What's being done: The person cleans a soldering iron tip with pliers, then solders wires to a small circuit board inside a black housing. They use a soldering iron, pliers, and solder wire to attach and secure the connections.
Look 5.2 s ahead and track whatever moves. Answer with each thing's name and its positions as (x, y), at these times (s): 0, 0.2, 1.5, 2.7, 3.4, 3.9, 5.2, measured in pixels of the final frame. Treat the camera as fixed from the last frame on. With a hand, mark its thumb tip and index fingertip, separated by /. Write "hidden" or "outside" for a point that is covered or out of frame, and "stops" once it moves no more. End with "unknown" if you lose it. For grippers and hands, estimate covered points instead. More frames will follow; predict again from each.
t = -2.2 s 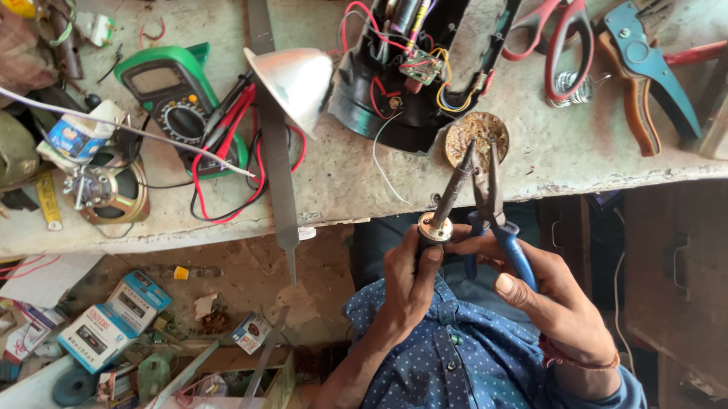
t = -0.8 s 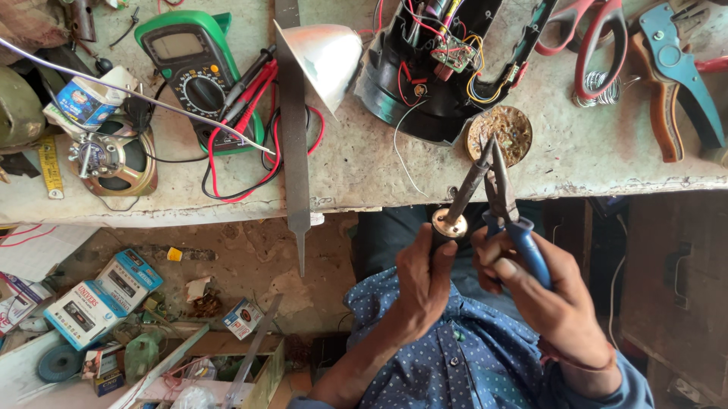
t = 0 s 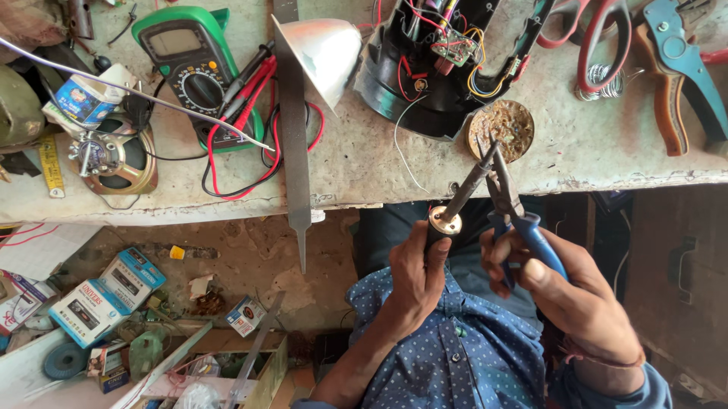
soldering iron with black handle: (446, 219) (454, 224) (470, 235) (474, 253) (460, 227) (462, 227) (448, 237)
blue-handled needle-nose pliers: (511, 209) (509, 201) (521, 205) (525, 203) (527, 208) (527, 206) (558, 202)
left hand: (448, 237)/(444, 233) (456, 247)/(454, 250) (472, 258)/(469, 252) (467, 283)/(469, 308) (463, 247)/(454, 250) (463, 247)/(454, 245) (444, 257)/(432, 260)
right hand: (529, 262)/(493, 252) (493, 250)/(489, 236) (504, 259)/(495, 237) (485, 236)/(509, 219) (560, 274)/(496, 242) (566, 267)/(501, 242) (571, 269)/(544, 227)

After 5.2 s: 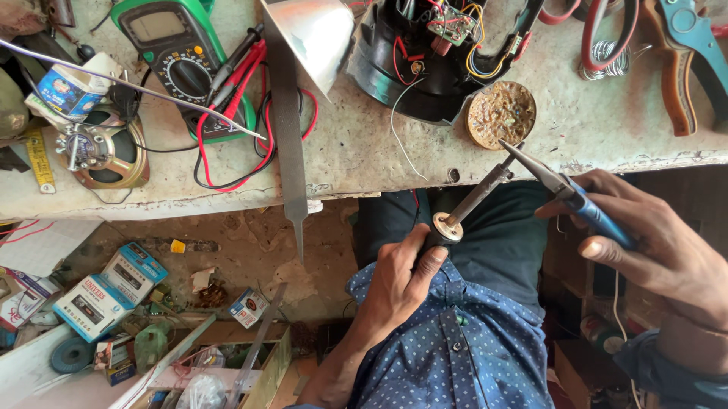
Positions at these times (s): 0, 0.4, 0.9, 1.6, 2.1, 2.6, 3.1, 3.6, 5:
blue-handled needle-nose pliers: (561, 186) (566, 189) (600, 170) (599, 176) (586, 179) (576, 185) (580, 183) (598, 175) (539, 216)
right hand: (574, 254)/(546, 213) (571, 250)/(553, 220) (590, 235)/(576, 212) (593, 238)/(580, 216) (586, 245)/(571, 218) (576, 249)/(562, 218) (589, 248)/(569, 219) (583, 237)/(579, 181) (592, 263)/(537, 248)

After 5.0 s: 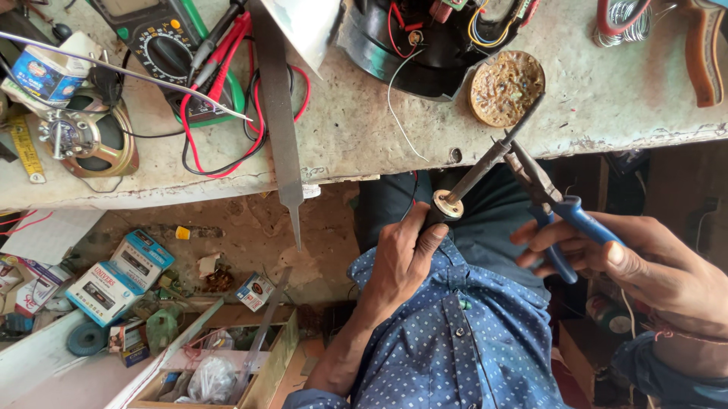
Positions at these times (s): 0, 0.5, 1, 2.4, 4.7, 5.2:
soldering iron with black handle: (449, 202) (455, 204) (451, 206) (447, 202) (280, 223) (303, 208)
blue-handled needle-nose pliers: (547, 197) (534, 201) (567, 208) (582, 66) hidden hidden
left hand: (446, 223)/(434, 226) (454, 224)/(442, 225) (445, 225)/(434, 225) (446, 221)/(448, 224) (295, 242)/(326, 234) (318, 230)/(348, 225)
right hand: (603, 245)/(544, 230) (570, 251)/(521, 249) (638, 235)/(579, 259) (583, 137)/(610, 115) unknown

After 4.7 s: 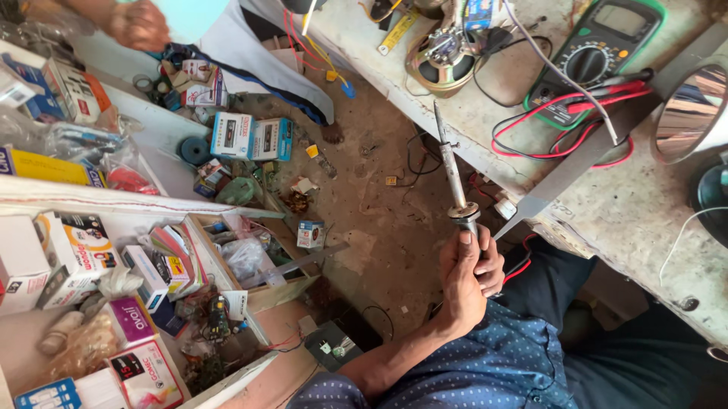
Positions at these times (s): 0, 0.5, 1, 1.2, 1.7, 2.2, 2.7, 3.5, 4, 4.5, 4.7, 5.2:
soldering iron with black handle: (463, 211) (487, 219) (531, 251) (547, 271) (556, 300) (562, 311) (562, 309) (571, 312) (569, 311) (569, 312) (568, 314) (574, 315)
blue-handled needle-nose pliers: hidden hidden hidden outside (723, 372) outside outside (694, 398) outside (726, 386) (718, 387) outside
left hand: (462, 233)/(480, 251) (485, 242)/(502, 263) (527, 271)/(533, 296) (539, 290)/(542, 309) (544, 316)/(535, 330) (550, 327)/(550, 333) (550, 324)/(552, 333) (561, 325)/(557, 331) (560, 324)/(562, 328) (561, 325)/(562, 330) (560, 326)/(553, 335) (565, 324)/(569, 323)

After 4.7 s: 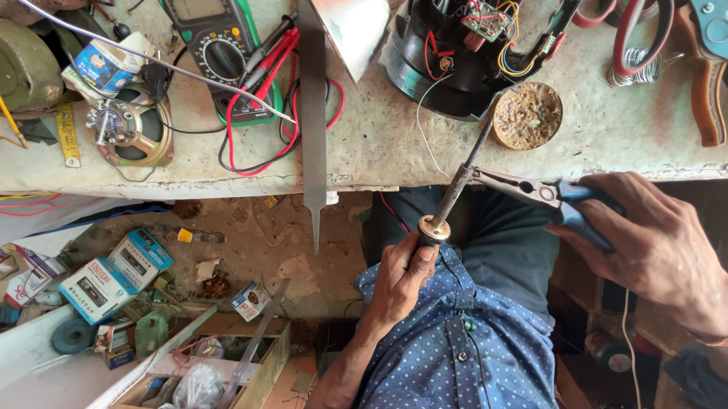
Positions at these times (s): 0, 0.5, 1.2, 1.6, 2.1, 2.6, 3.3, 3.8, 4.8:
blue-handled needle-nose pliers: (548, 194) (559, 210) (555, 195) (557, 194) (558, 194) (558, 193) (560, 198) (561, 206) (591, 175)
left hand: (433, 245)/(442, 247) (433, 242)/(444, 229) (432, 244)/(445, 237) (432, 244)/(444, 239) (432, 245)/(444, 239) (432, 246)/(445, 239) (435, 246)/(446, 236) stops
right hand: (559, 234)/(578, 208) (572, 247)/(567, 239) (562, 249)/(582, 204) (563, 243)/(584, 200) (562, 239)/(582, 198) (563, 234)/(584, 194) (561, 242)/(590, 211) (582, 257)/(576, 226) (589, 222)/(591, 195)

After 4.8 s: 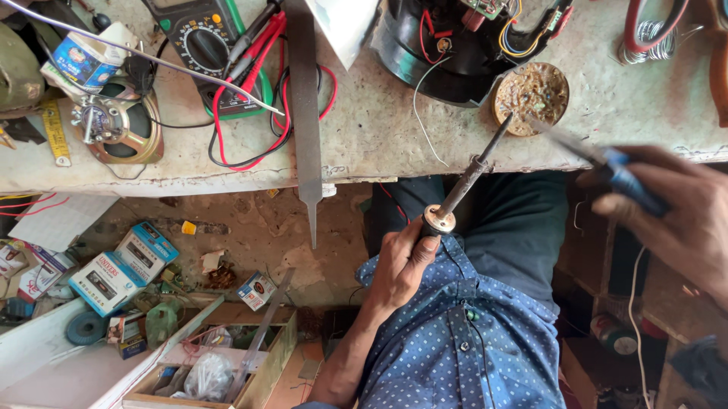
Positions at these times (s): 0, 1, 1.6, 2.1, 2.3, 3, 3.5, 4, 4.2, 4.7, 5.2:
soldering iron with black handle: (440, 217) (440, 249) (523, 213) (656, 200) (677, 191) outside outside (725, 172) (711, 166) (701, 159) (700, 160)
blue-handled needle-nose pliers: (599, 161) (626, 81) (636, 83) stops
coil of silver solder wire: (647, 44) (647, 44) (647, 44) (647, 44) (647, 44) (647, 44) (654, 39) (660, 34) stops
left hand: (436, 235)/(445, 223) (413, 263)/(430, 282) (466, 257)/(516, 244) (581, 325)/(572, 228) (519, 242)/(522, 212) (638, 69)/(686, 25) (658, 28)/(683, 8) unknown
right hand: (596, 210)/(599, 181) (621, 148)/(650, 134) (516, 287)/(495, 265) (631, 241)/(652, 232) outside/(716, 221) outside outside outside outside/(726, 198) outside/(727, 198) outside/(721, 197)

